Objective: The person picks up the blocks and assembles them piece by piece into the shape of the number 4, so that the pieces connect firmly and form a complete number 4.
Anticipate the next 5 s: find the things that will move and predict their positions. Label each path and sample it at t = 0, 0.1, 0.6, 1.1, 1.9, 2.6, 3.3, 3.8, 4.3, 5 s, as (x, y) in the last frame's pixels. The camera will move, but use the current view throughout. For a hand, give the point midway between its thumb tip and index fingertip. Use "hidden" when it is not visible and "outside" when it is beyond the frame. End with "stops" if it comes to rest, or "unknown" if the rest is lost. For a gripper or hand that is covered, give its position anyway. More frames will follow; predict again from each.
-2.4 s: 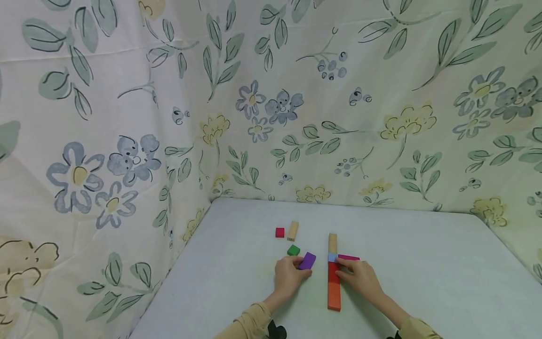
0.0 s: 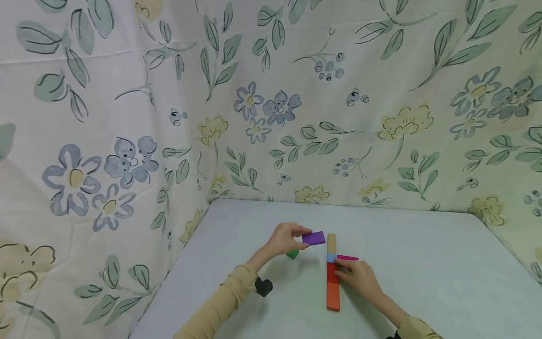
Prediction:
purple rectangular block: (313, 238) (314, 238) (318, 245) (318, 249) (316, 254) stops
left hand: (311, 241) (312, 240) (316, 247) (315, 250) (314, 255) (315, 257) (315, 258) (316, 258) (313, 250) (294, 248)

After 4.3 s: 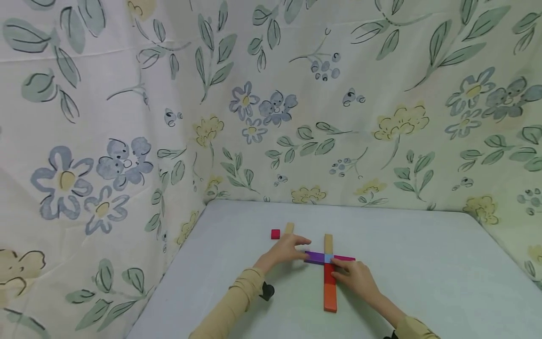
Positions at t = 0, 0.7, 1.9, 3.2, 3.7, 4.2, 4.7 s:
green square block: hidden (290, 252) (290, 252) (298, 242) (297, 248) stops
left hand: (310, 251) (291, 249) (292, 253) (300, 242) (299, 249) stops

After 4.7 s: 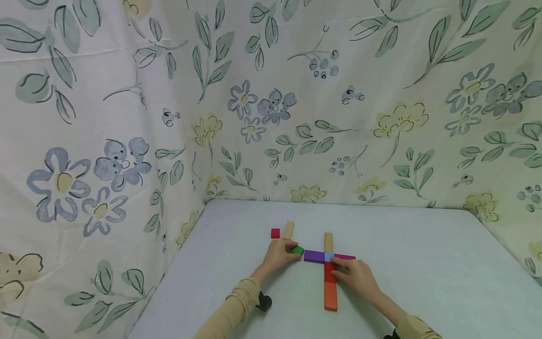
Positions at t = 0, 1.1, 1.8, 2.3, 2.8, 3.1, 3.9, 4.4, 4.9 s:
left hand: (299, 253) (300, 253) (296, 245) (287, 229) (285, 221) (287, 229) (289, 232) (289, 232) (290, 223)

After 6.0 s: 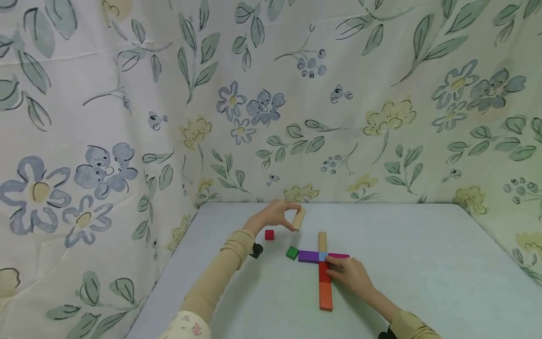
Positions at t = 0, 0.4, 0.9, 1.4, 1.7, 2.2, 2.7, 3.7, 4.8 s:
plain wooden rectangular block: (298, 219) (301, 223) (299, 232) (299, 236) stops
left hand: (298, 220) (301, 226) (300, 234) (300, 239) (300, 240) (300, 240) (300, 241) (300, 242) (297, 229)

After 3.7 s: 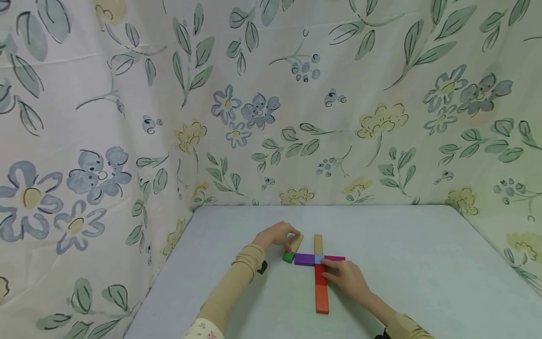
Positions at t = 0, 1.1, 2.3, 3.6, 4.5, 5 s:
small red square block: (265, 239) (265, 239) (265, 239) (265, 238) (272, 219) (280, 209)
left hand: (296, 244) (293, 231) (264, 236) (263, 239) (270, 220) (279, 209)

